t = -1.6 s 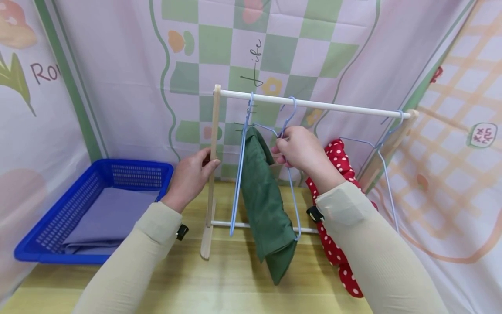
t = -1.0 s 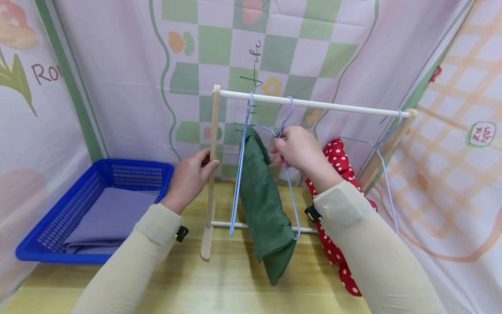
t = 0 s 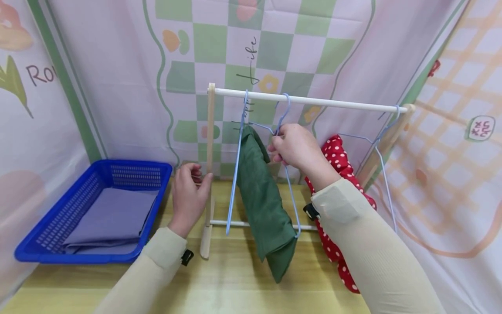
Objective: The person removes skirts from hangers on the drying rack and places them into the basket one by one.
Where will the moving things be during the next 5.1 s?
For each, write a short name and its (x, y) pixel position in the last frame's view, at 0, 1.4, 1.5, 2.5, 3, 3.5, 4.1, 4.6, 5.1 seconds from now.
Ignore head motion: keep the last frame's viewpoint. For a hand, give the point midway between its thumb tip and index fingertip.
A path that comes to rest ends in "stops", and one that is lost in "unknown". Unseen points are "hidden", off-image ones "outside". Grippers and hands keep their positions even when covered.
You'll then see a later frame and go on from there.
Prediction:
dark green skirt: (264, 206) (264, 206) (264, 206) (264, 205) (259, 207) (258, 207) (256, 209) (256, 210) (255, 213)
left hand: (217, 171) (251, 205) (252, 205) (248, 206) (243, 200) (241, 197) (240, 202) (239, 204) (236, 210)

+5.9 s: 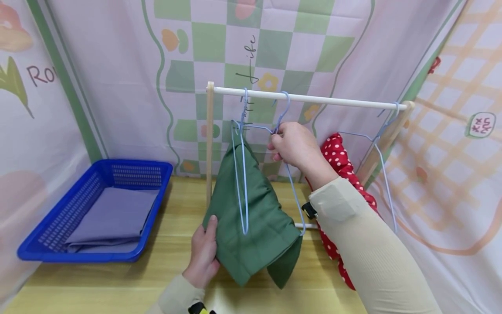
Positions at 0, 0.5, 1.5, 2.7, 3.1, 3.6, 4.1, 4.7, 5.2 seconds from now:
dark green skirt: (250, 218) (246, 220) (237, 222) (231, 220) (229, 218) (225, 219) (220, 218) (214, 216) (209, 216)
left hand: (226, 216) (218, 219) (205, 224) (184, 223) (178, 220) (170, 217) (161, 214) (149, 209) (143, 205)

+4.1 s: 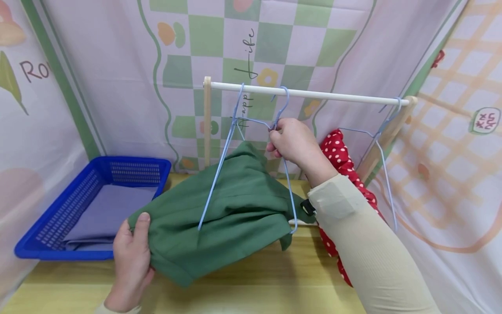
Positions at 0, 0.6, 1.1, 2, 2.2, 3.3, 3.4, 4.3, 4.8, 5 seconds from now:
dark green skirt: (219, 216) (212, 214) (208, 214) (198, 213) (195, 213) (119, 231) (112, 229) (116, 220) (127, 224) (132, 219)
left hand: (159, 212) (146, 207) (140, 203) (123, 194) (121, 191) (92, 174) (91, 169) (95, 132) (116, 122) (129, 130)

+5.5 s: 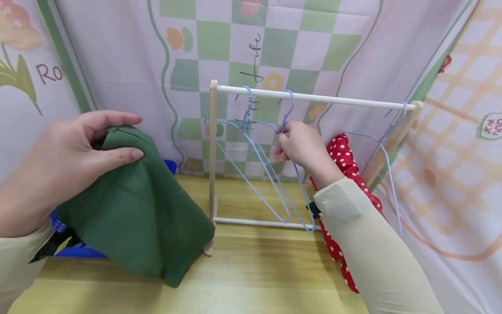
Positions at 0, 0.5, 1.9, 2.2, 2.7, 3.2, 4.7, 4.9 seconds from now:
dark green skirt: (143, 211) (145, 214) (149, 215) (153, 218) (159, 209) (157, 201) (154, 197) (159, 197)
left hand: (152, 138) (157, 143) (161, 148) (161, 148) (155, 137) (156, 123) (170, 117) (177, 125)

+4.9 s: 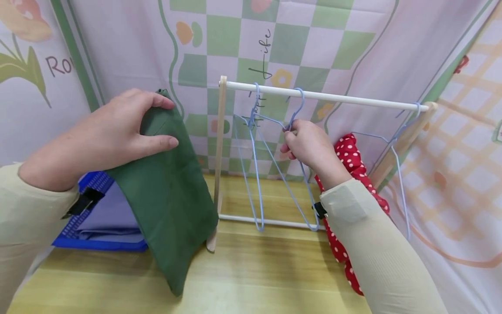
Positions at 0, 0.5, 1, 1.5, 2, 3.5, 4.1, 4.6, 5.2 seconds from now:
dark green skirt: (167, 194) (168, 188) (162, 193) (148, 203) (159, 183) (123, 167) (120, 176) (118, 182) (121, 188)
left hand: (186, 122) (185, 108) (182, 116) (182, 130) (172, 113) (89, 113) (74, 122) (76, 133) (87, 147)

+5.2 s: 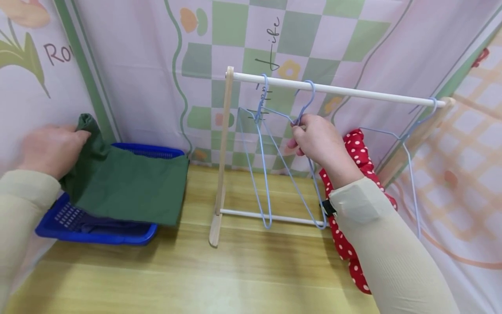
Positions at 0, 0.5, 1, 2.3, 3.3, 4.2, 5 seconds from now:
dark green skirt: (124, 181) (121, 184) (120, 187) (127, 192) (135, 194) stops
left hand: (89, 140) (97, 147) (105, 150) (127, 154) (159, 186) (168, 194) (170, 194)

